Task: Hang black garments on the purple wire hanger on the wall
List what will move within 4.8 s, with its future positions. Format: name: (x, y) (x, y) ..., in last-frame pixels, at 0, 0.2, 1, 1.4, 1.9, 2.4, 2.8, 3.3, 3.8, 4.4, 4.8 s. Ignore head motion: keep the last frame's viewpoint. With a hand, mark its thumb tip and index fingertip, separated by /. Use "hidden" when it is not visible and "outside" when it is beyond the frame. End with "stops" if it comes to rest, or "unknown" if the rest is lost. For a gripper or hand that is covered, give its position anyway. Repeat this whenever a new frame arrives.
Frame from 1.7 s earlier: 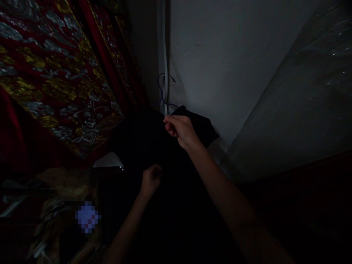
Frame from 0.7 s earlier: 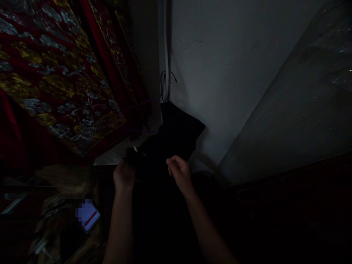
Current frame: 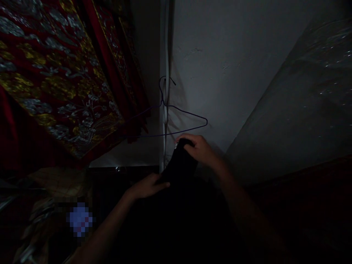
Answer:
black zippered garment: (168, 205) (170, 198) (160, 193) (162, 186) (165, 177) (164, 172) (169, 166) (159, 190) (158, 169) (155, 170) (150, 171)
purple wire hanger: (163, 115) (163, 115) (163, 115) (165, 116) (163, 108) (163, 107) (161, 99) (147, 139) (190, 105) (169, 107) (169, 107)
left hand: (167, 181)/(170, 179) (155, 178)/(156, 178) (133, 148)/(127, 152) (137, 125)/(142, 114) (132, 114)/(133, 110) (135, 117)/(134, 115) (138, 109)/(138, 108) (170, 131)/(171, 137) unknown
right hand: (184, 145)/(177, 145) (185, 130)/(180, 129) (188, 131)/(195, 138) (188, 131)/(189, 134) (199, 118)/(198, 127) (221, 113)/(199, 123) (220, 102)/(199, 105) (168, 162)/(168, 136) (193, 142)/(205, 115) (178, 155)/(179, 165) (163, 166)/(163, 176)

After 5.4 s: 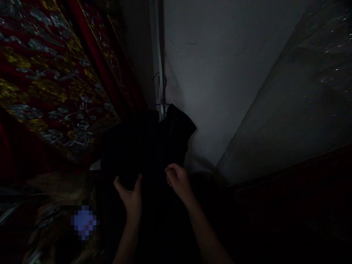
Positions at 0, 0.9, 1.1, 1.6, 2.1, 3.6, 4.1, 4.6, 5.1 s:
black zippered garment: (151, 172) (162, 177) (160, 178) (161, 181) (156, 188) (165, 192) (164, 189) (173, 176) (171, 176)
purple wire hanger: (163, 105) (163, 105) (163, 105) (163, 105) (163, 105) (163, 105) (170, 113) (165, 104) (166, 105)
left hand: (143, 175)/(127, 172) (166, 168)/(166, 171) (165, 164)/(164, 165) (159, 120)/(160, 123) (117, 153)/(119, 161) (132, 151)/(124, 153) (141, 121)/(148, 112) (138, 115)/(140, 115) (133, 118)/(134, 118)
right hand: (165, 169)/(165, 172) (173, 136)/(171, 140) (166, 116)/(165, 120) (164, 130)/(165, 133) (165, 164)/(165, 167) (190, 132)/(200, 140) (187, 139)/(184, 140) (208, 112)/(207, 120) unknown

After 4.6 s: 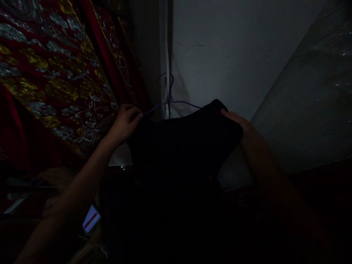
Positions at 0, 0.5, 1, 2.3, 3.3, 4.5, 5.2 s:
black zippered garment: (176, 176) (175, 176) (185, 182) (170, 179) (164, 176) (168, 182) (156, 185)
purple wire hanger: (171, 105) (171, 106) (168, 95) (163, 110) stops
left hand: (143, 115)/(145, 115) (139, 117)/(140, 118) (143, 114)/(151, 112) (161, 164)/(164, 151) (166, 182)/(164, 177) (163, 141)/(163, 131) unknown

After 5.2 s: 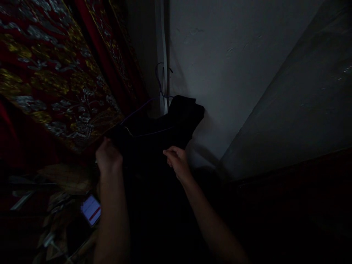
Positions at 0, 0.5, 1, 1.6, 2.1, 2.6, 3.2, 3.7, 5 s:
black zippered garment: (157, 180) (168, 190) (170, 202) (169, 190) (167, 184) (165, 182) (180, 169) (168, 170) (161, 166)
purple wire hanger: (163, 106) (163, 106) (163, 106) (163, 106) (163, 106) (163, 107) (163, 100) (162, 98) (182, 101)
right hand: (165, 151)/(168, 156) (180, 156)/(182, 161) (168, 163)/(167, 164) (183, 125)/(182, 128) (190, 123)/(198, 131) (188, 127)/(191, 133) unknown

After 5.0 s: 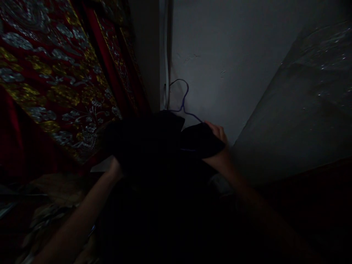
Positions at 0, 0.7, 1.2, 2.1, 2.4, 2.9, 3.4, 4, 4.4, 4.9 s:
black zippered garment: (159, 176) (163, 180) (161, 182) (172, 182) (173, 181) (167, 181) (156, 190) (162, 203) (166, 219) (171, 215)
purple wire hanger: (182, 114) (172, 114) stops
left hand: (128, 141)/(142, 141) (149, 180)/(147, 178) (150, 182)/(145, 178) (177, 181)/(176, 183) (171, 159)/(170, 152) (152, 119)/(153, 123) (111, 154)/(112, 157) unknown
right hand: (195, 147)/(203, 122) (184, 164)/(181, 160) (176, 174)/(175, 184) (177, 126)/(178, 134) (176, 129)/(176, 139) (170, 145)/(168, 154) (171, 167)/(169, 177) (184, 166)/(184, 175) (172, 167)/(165, 172) (165, 176)/(171, 180)

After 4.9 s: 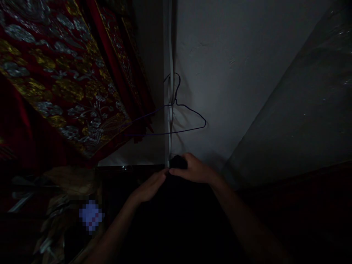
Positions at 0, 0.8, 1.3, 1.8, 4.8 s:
black zippered garment: (176, 209) (169, 192) (175, 192) (178, 190) (169, 200)
purple wire hanger: (173, 115) (173, 115) (173, 115) (173, 115) (125, 146)
left hand: (166, 173)/(173, 175) (135, 153)/(135, 155) (141, 153)/(141, 153) (137, 138)/(140, 139) (119, 153)/(111, 151)
right hand: (170, 171)/(175, 175) (193, 132)/(198, 139) (198, 135)/(200, 138) (199, 137)/(202, 141) (183, 153)/(179, 151)

